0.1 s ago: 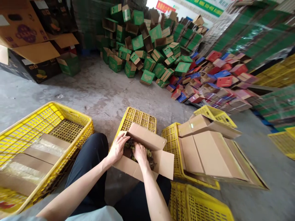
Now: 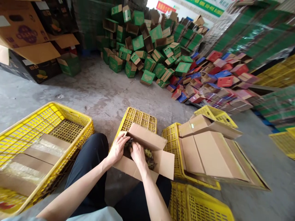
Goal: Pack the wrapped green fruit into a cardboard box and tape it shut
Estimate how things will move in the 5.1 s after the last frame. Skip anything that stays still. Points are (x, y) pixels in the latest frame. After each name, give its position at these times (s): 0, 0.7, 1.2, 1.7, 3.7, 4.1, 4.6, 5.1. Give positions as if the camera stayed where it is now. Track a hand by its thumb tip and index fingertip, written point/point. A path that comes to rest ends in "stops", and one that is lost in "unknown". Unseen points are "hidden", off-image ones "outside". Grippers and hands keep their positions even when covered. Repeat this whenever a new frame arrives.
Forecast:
wrapped green fruit: (132, 147) (142, 151) (144, 151) (143, 151) hidden hidden hidden hidden
right hand: (132, 148)/(130, 144) (142, 154)/(142, 150) (147, 154)/(146, 147) (154, 158)/(148, 149) (137, 154)/(139, 148) (133, 152)/(132, 147) (136, 152)/(131, 150) (148, 157)/(144, 150)

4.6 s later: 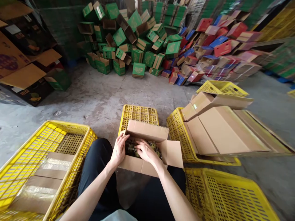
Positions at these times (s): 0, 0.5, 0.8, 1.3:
left hand: (123, 143)/(129, 136) (124, 144)/(130, 136) (141, 146)/(146, 140) (147, 148)/(150, 142)
right hand: (139, 149)/(135, 148) (154, 151)/(148, 145) (155, 153)/(150, 144) (159, 147)/(157, 141)

